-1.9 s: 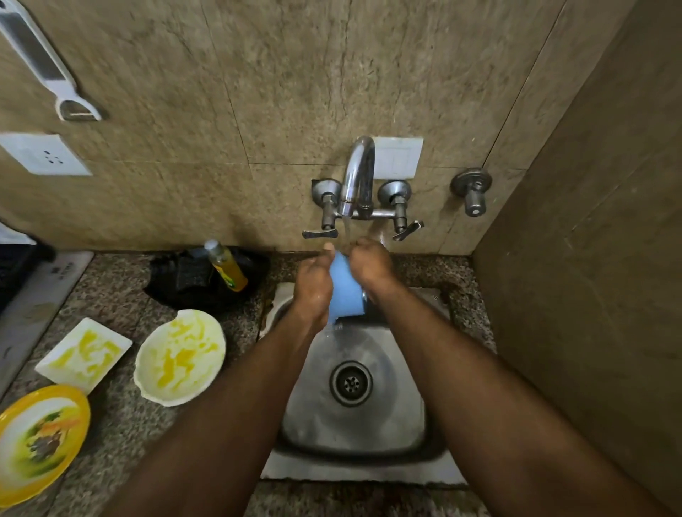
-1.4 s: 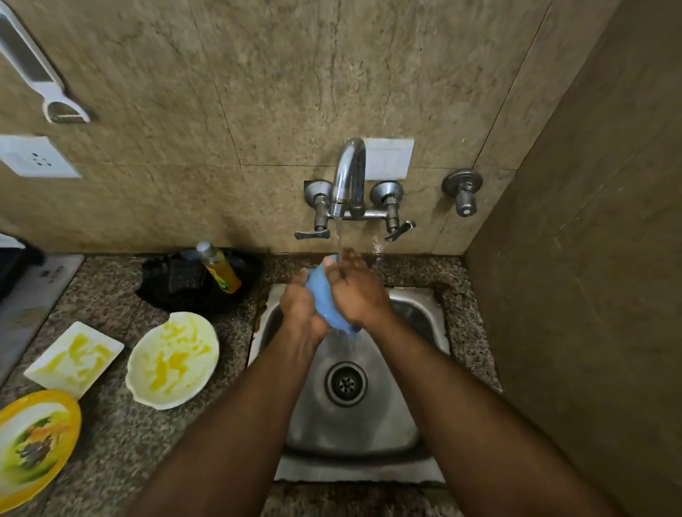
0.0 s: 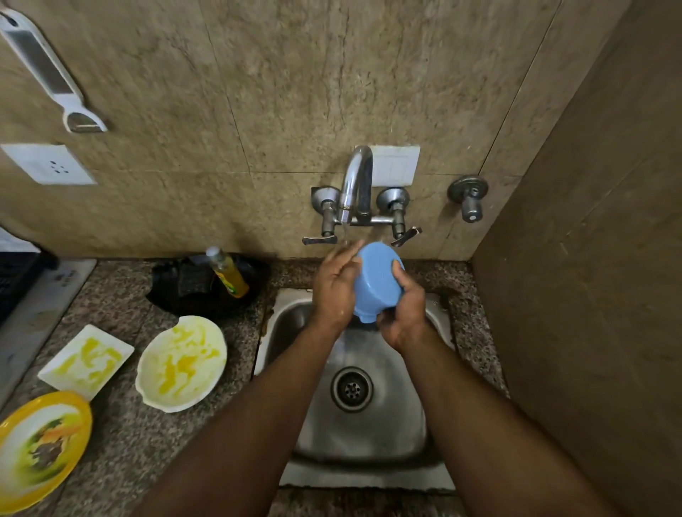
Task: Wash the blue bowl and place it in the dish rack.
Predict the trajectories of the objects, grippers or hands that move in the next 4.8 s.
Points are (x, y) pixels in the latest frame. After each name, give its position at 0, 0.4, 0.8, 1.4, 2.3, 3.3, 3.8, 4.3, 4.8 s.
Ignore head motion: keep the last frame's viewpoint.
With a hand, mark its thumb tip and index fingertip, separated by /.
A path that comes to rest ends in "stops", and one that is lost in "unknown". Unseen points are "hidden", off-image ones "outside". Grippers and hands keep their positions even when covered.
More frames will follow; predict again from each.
blue plastic bowl: (376, 280) (356, 283) (341, 289) (342, 276) (351, 285) (345, 327) (357, 308) (360, 308) (350, 312)
left hand: (358, 261)/(364, 244) (332, 259)/(345, 262) (325, 258)/(333, 272) (322, 264)/(333, 278) (335, 296)/(332, 285) (302, 294)/(318, 312) (320, 294)/(341, 327) (336, 279)/(340, 303) (340, 303)/(330, 307)
right hand: (389, 265)/(371, 268) (360, 282)/(371, 262) (334, 304)/(346, 251) (354, 301)/(355, 259) (409, 245)/(403, 225) (371, 333)/(363, 314) (383, 325)/(382, 281) (378, 334)/(377, 285) (389, 338)/(382, 315)

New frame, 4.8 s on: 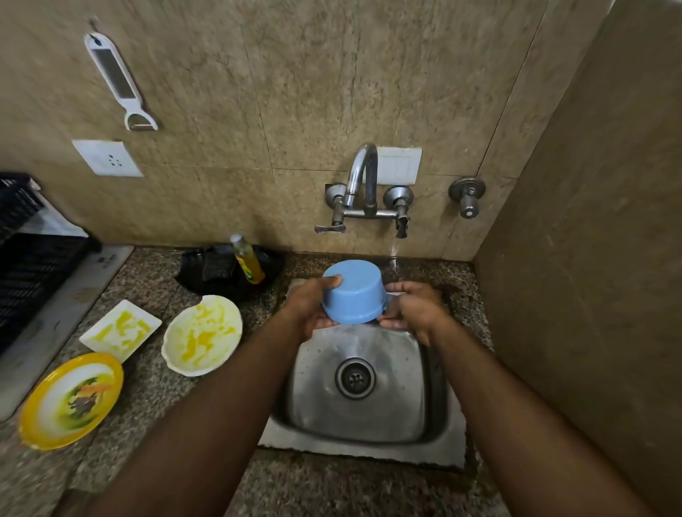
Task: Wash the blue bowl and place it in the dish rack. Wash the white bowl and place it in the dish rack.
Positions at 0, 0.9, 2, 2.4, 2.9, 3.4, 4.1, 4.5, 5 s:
blue plastic bowl: (354, 291) (341, 326) (287, 314) (143, 294) (30, 275) (17, 267) (26, 270) (25, 264) (25, 264)
left hand: (344, 281)/(336, 288) (297, 351)/(281, 351) (256, 354)/(256, 365) (113, 327)/(112, 340) outside outside outside outside (79, 337)/(87, 328)
right hand: (387, 316)/(382, 297) (355, 320)/(363, 334) (308, 305)/(311, 325) (164, 285)/(176, 308) (32, 265)/(63, 277) (6, 252)/(39, 264) (28, 250)/(49, 256) (25, 264)/(27, 270) (120, 306)/(115, 313)

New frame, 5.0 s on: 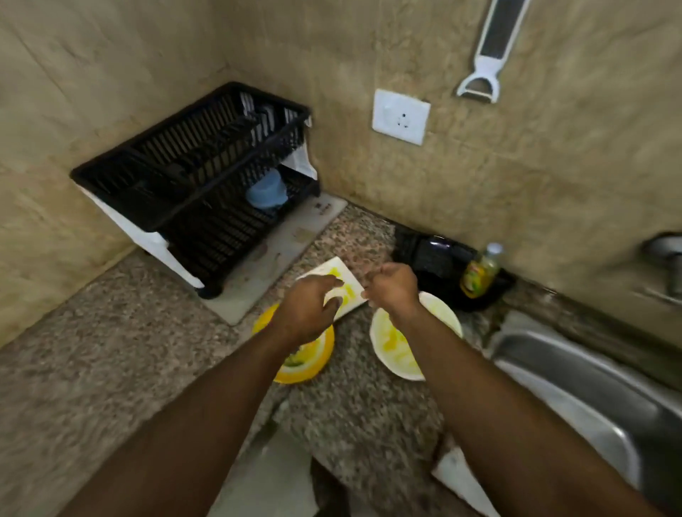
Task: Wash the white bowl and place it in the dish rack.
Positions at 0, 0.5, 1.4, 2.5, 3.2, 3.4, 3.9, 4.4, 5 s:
round white bowl with chipped rim: (413, 336) (416, 334) (585, 380) (606, 373) (580, 360) (600, 351) (603, 342) (572, 333) (610, 359)
left hand: (339, 301)/(336, 290) (412, 357)/(375, 319) (562, 365)/(557, 367) (598, 348)/(588, 352) (585, 328)/(576, 333) (613, 328)/(599, 333) (637, 322)/(609, 324) (554, 326)/(543, 329) (598, 379)/(585, 365)
right hand: (368, 280)/(363, 285) (451, 361)/(460, 346) (670, 444)/(656, 426) outside (656, 365)/(641, 344) (679, 337)/(655, 340) (659, 362)/(646, 341) (667, 375)/(659, 348) outside

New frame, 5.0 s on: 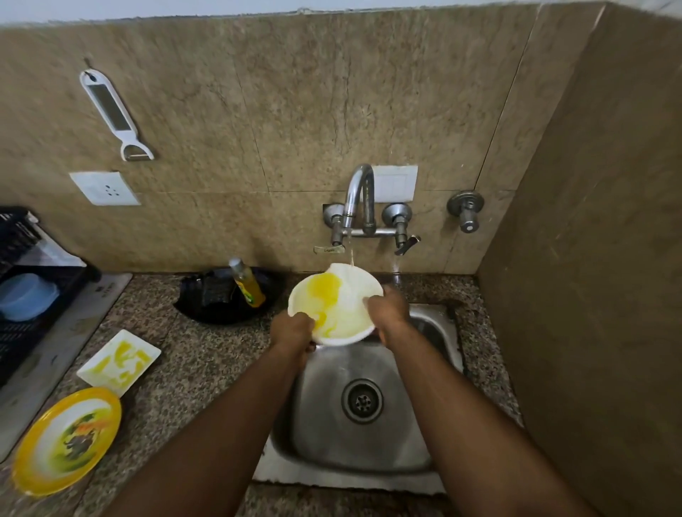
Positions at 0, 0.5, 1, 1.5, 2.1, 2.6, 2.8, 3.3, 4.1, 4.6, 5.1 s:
round white bowl with chipped rim: (336, 305) (340, 324) (346, 330) (341, 338) (343, 334) (351, 329) (350, 329) (363, 326) (380, 309) (373, 332) (382, 301)
left hand: (311, 324)/(309, 318) (363, 336)/(355, 301) (381, 347)/(376, 306) (363, 296)/(350, 301) (360, 298)/(338, 304) (352, 298)/(351, 290) (346, 305)/(345, 292) (353, 297)/(353, 298) (354, 299)/(357, 295) (364, 297)/(357, 303) (351, 301)/(350, 287)
right hand: (366, 303)/(367, 291) (376, 317)/(372, 310) (380, 320)/(375, 328) (372, 311)/(368, 315) (369, 305)/(367, 305) (376, 301)/(374, 303) (374, 298)/(372, 300) (387, 291)/(386, 290) (415, 294)/(418, 281) (398, 301)/(401, 303) (414, 301)/(415, 299)

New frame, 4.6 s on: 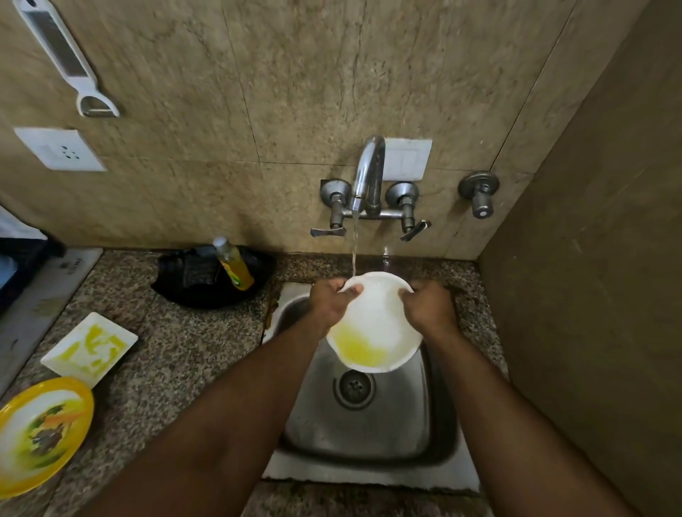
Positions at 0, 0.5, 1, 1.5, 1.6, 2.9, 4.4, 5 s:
round white bowl with chipped rim: (373, 322) (382, 289) (378, 297) (365, 302) (358, 299) (363, 287) (344, 299) (373, 287)
left hand: (364, 284)/(356, 289) (349, 287)/(348, 272) (353, 276)/(344, 283) (377, 325)/(355, 297) (377, 318)/(349, 287) (334, 274)/(335, 276) (320, 307)/(314, 285) (344, 264)/(351, 289)
right hand: (402, 290)/(403, 293) (419, 291)/(419, 289) (404, 286)/(405, 277) (396, 289)/(399, 285) (392, 291)/(394, 282) (391, 283)/(395, 275) (373, 315)/(367, 298) (414, 287)/(406, 246)

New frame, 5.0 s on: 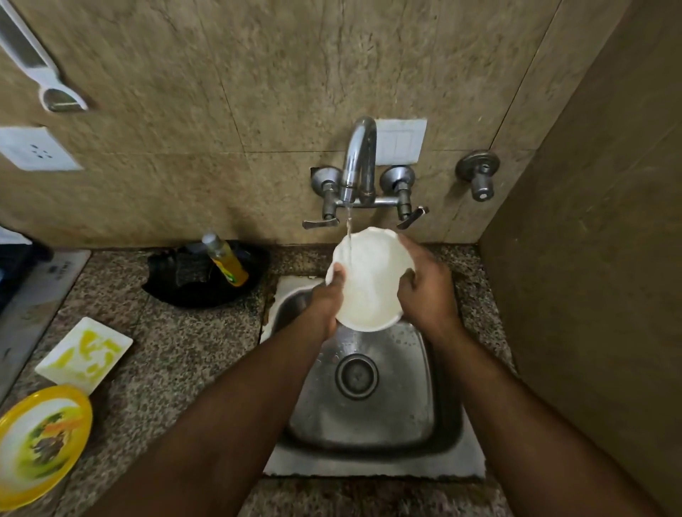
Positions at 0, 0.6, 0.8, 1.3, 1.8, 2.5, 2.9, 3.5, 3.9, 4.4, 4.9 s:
round white bowl with chipped rim: (371, 279) (338, 283) (335, 295) (375, 292) (363, 292) (353, 289) (359, 287) (347, 301) (339, 302) (341, 298) (360, 303)
left hand: (339, 256)/(348, 282) (318, 243)/(317, 267) (307, 274)/(304, 273) (341, 297)/(342, 296) (331, 278)/(330, 265) (338, 252)/(357, 268) (345, 256)/(360, 263) (325, 261)/(341, 271) (317, 266)/(333, 276) (302, 250)/(313, 271) (355, 264)/(346, 247)
right hand: (413, 278)/(404, 235) (369, 301)/(369, 271) (368, 311)/(361, 295) (414, 284)/(410, 268) (394, 307)/(391, 290) (367, 317)/(375, 286) (355, 297)/(358, 256) (349, 251)/(342, 241) (348, 253)/(341, 255) (353, 240)/(357, 261) (388, 252)/(379, 276)

